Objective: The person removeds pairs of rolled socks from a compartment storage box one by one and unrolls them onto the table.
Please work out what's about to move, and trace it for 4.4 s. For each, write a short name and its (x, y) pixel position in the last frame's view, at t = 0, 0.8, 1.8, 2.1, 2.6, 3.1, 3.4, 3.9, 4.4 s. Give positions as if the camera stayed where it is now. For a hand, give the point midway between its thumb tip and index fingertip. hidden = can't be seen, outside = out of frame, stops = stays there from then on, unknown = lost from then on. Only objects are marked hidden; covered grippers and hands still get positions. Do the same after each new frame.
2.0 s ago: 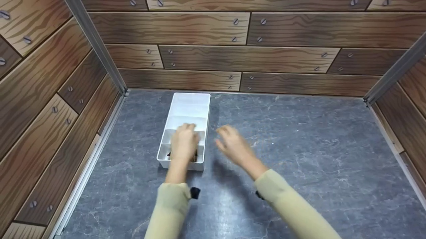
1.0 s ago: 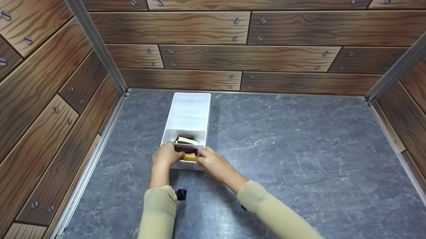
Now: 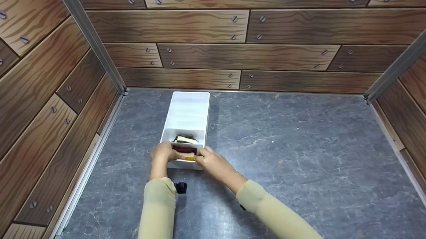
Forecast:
beige striped sock with maroon cuff: (187, 155) (185, 153) (181, 146) (184, 146) (187, 147) (186, 147) (185, 148) (183, 150) (183, 151)
left hand: (185, 156) (185, 156) (181, 146) (185, 145) (190, 144) (176, 148) (180, 145) (181, 142) (188, 143)
right hand: (203, 163) (204, 164) (200, 158) (196, 148) (196, 149) (196, 149) (195, 149) (192, 152) (194, 153)

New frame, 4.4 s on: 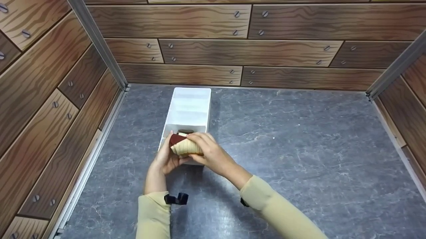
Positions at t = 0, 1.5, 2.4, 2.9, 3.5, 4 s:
beige striped sock with maroon cuff: (184, 146) (235, 139) (237, 151) (236, 154) (239, 156) (239, 162)
left hand: (189, 138) (237, 126) (239, 140) (238, 143) (239, 141) (249, 152)
right hand: (195, 148) (245, 143) (246, 153) (245, 156) (246, 159) (247, 164)

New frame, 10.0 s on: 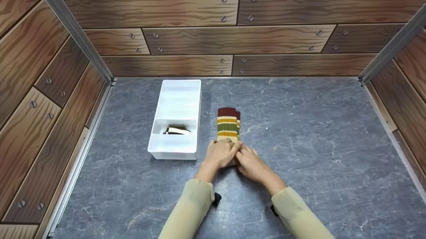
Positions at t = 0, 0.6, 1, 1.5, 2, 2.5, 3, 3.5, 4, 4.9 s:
left hand: (244, 147) (242, 149) (241, 147) (244, 145) (243, 147) (243, 139) (244, 141) (240, 148) (227, 136) (224, 132)
right hand: (241, 161) (240, 160) (238, 162) (240, 162) (239, 165) (241, 170) (237, 162) (240, 171) (243, 149) (241, 141)

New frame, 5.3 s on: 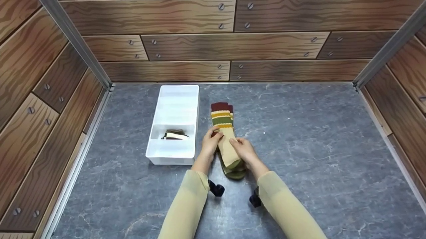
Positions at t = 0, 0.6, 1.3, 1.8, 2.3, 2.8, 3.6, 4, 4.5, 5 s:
beige striped sock with maroon cuff: (226, 139) (225, 135) (249, 135) (252, 141) (250, 135) (250, 138) (252, 146) stops
beige striped sock with maroon cuff: (233, 127) (233, 127) (233, 127) (233, 127) (224, 133) (225, 135) (228, 146) stops
left hand: (226, 132) (228, 136) (248, 133) (245, 137) (241, 141) unknown
right hand: (236, 143) (234, 135) (257, 133) (260, 141) (248, 145) unknown

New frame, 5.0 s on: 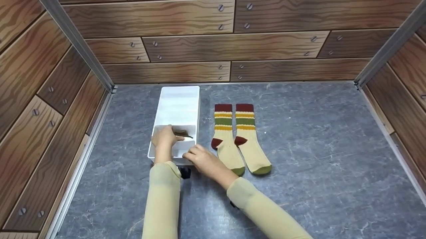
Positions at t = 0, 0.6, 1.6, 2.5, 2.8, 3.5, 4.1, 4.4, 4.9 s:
rolled brown and white striped socks: (182, 134) (183, 134) (186, 130) (228, 127) (242, 126) (270, 134) (274, 143) stops
left hand: (186, 138) (187, 140) (188, 127) (221, 124) (239, 136) (267, 129) (268, 129) (271, 131) (282, 140)
right hand: (194, 159) (195, 159) (203, 140) (233, 122) (244, 126) (274, 142) (284, 151) (285, 151) (283, 155)

